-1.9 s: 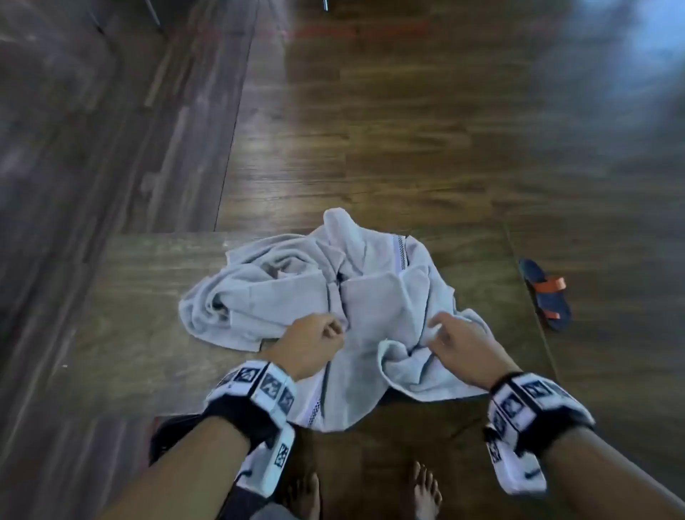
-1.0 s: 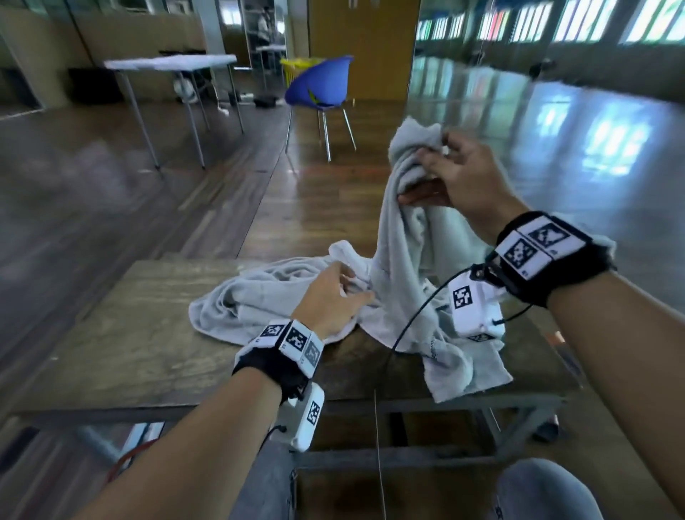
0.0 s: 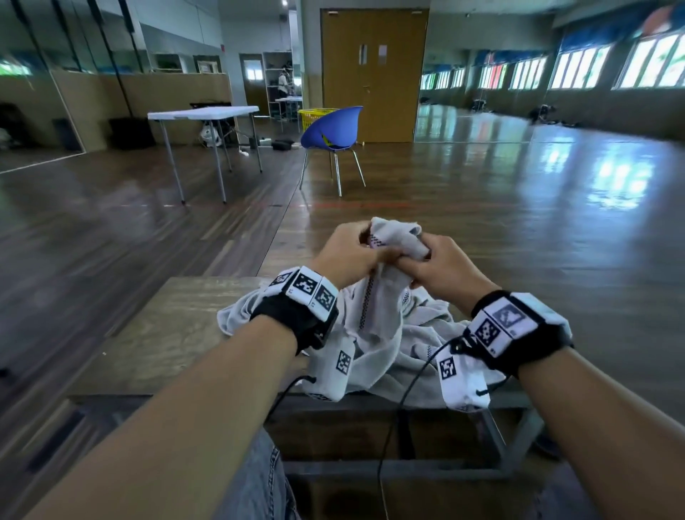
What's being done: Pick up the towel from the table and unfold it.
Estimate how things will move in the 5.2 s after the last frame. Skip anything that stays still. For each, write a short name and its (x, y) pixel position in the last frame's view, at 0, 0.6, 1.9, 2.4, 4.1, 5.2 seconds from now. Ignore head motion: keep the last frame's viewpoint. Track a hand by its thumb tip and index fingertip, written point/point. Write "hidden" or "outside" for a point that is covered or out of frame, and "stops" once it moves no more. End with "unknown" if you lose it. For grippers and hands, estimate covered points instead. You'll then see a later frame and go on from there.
light grey towel with checkered stripe: (383, 300) (390, 328) (374, 299) (378, 357) (385, 224) (366, 293)
left hand: (401, 249)/(394, 243) (384, 224)/(404, 260) (358, 194)/(351, 207) (378, 304)/(366, 308) (322, 114)/(330, 115) (316, 304)/(292, 307)
right hand: (394, 262)/(395, 258) (400, 252)/(419, 256) (405, 318)/(403, 322) (395, 271)/(390, 280) (424, 127)/(420, 129) (435, 283)/(447, 296)

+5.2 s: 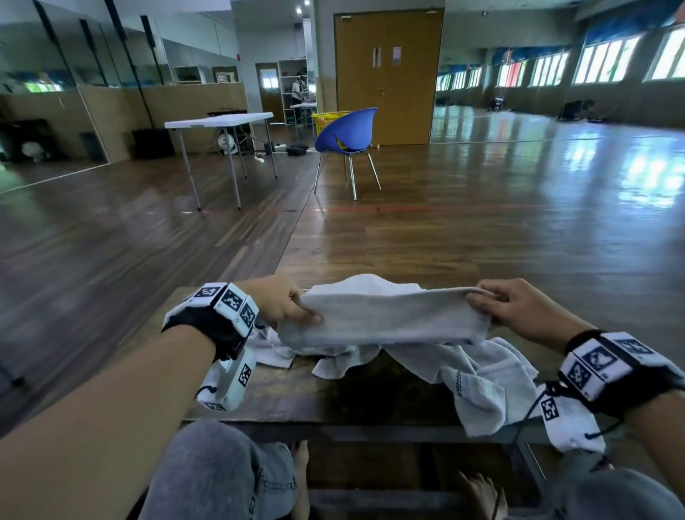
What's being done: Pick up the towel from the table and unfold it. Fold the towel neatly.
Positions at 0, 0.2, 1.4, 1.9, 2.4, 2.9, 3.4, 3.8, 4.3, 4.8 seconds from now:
light grey towel with checkered stripe: (383, 311) (389, 337) (385, 345) (384, 374) (374, 358) (388, 351) (400, 356) (400, 361) (398, 361) (396, 353)
left hand: (325, 324)/(297, 329) (314, 356)/(305, 364) (327, 300)/(319, 310) (322, 317)/(309, 328) (320, 306)/(316, 311) (370, 297)/(369, 292) (401, 309)/(394, 312) (404, 313)/(396, 313) (402, 316)/(400, 317) (406, 290)/(401, 294)
right hand: (465, 298)/(481, 314) (466, 313)/(469, 332) (435, 296)/(434, 305) (440, 316)/(444, 327) (421, 299)/(423, 305) (416, 292)/(417, 297) (419, 276)/(407, 293) (417, 300)/(412, 301) (413, 304)/(418, 301) (410, 298)/(407, 290)

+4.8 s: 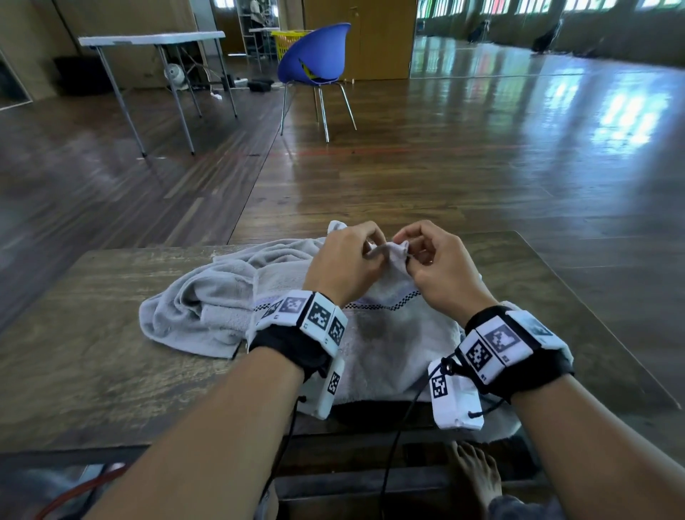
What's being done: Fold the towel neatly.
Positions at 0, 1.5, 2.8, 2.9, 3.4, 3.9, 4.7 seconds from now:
light grey towel with checkered stripe: (380, 335) (384, 343) (390, 342) (390, 343) (382, 333) (364, 329) (355, 229)
left hand: (393, 245)/(385, 251) (403, 264)/(392, 263) (399, 261)/(391, 263) (398, 260)/(390, 264) (359, 281)/(343, 286) (282, 271)/(289, 269) (244, 175)/(230, 174)
right hand: (398, 256)/(394, 245) (391, 274)/(402, 262) (418, 252)/(408, 259) (410, 252)/(404, 259) (447, 242)/(439, 238) (477, 248)/(470, 248) (494, 177)/(493, 172)

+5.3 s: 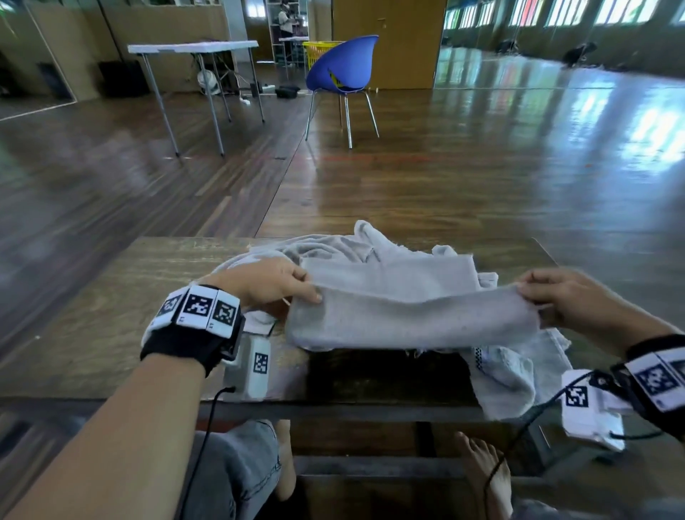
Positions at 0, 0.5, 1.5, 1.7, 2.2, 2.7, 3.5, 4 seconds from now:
light grey towel with checkered stripe: (407, 306) (397, 300) (421, 275) (446, 223) (425, 316) (420, 313) (471, 314) (475, 314)
left hand: (322, 300)/(313, 298) (317, 260)/(310, 266) (331, 234)/(333, 227) (343, 214)/(336, 199) (346, 308)/(320, 313) (354, 310)/(332, 309) (471, 271)/(461, 283) (446, 315)/(436, 301)
right hand: (514, 290)/(509, 298) (477, 256)/(478, 259) (531, 249)/(532, 241) (569, 244)/(577, 229) (510, 327)/(512, 327) (404, 352)/(404, 316) (481, 275)/(470, 288) (501, 305)/(522, 286)

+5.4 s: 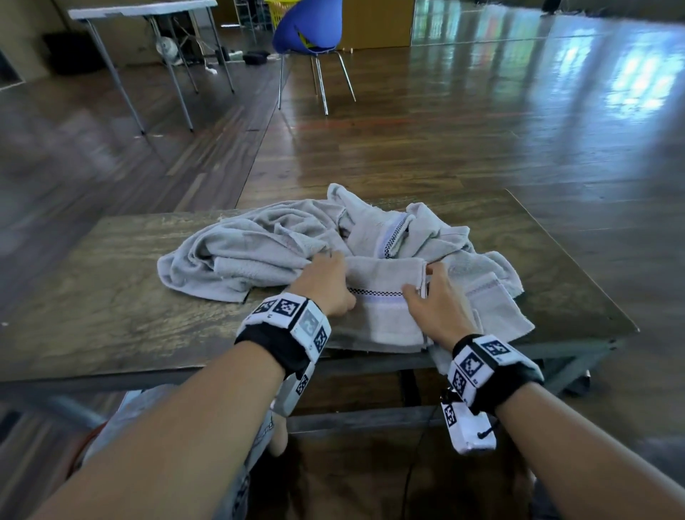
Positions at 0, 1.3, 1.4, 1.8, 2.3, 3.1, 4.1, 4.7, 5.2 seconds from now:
light grey towel with checkered stripe: (383, 302) (394, 307) (394, 307) (401, 309) (392, 308) (392, 309) (378, 305) (381, 271) outside
left hand: (354, 300)/(344, 273) (429, 298)/(421, 298) (426, 298)/(423, 299) (418, 299)/(411, 263) (439, 310)/(419, 295) (421, 311)/(433, 317) (368, 290)/(334, 286) (386, 242)/(370, 244) outside
right hand: (405, 283)/(421, 276) (428, 283)/(424, 279) (428, 278)/(422, 280) (418, 277)/(426, 273) (423, 279)/(431, 278) (443, 276)/(436, 270) (405, 290)/(409, 266) (425, 239)/(420, 247) (49, 129)/(83, 122)

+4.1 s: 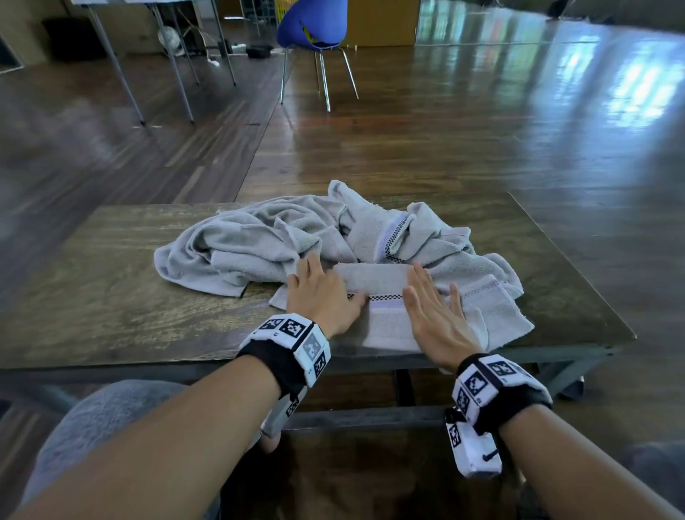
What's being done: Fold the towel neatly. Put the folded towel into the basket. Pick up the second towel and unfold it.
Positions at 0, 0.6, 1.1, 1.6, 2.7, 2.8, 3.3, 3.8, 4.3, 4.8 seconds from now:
light grey towel with checkered stripe: (377, 305) (381, 270) outside outside outside outside outside outside hidden hidden
left hand: (367, 289)/(332, 283) (387, 240)/(370, 242) outside outside outside outside outside outside (208, 85)/(225, 122) (410, 273)/(405, 277)
right hand: (404, 290)/(408, 266) (426, 239)/(420, 246) (43, 111)/(78, 105) outside/(19, 464) outside outside outside outside outside (453, 254)/(451, 254)

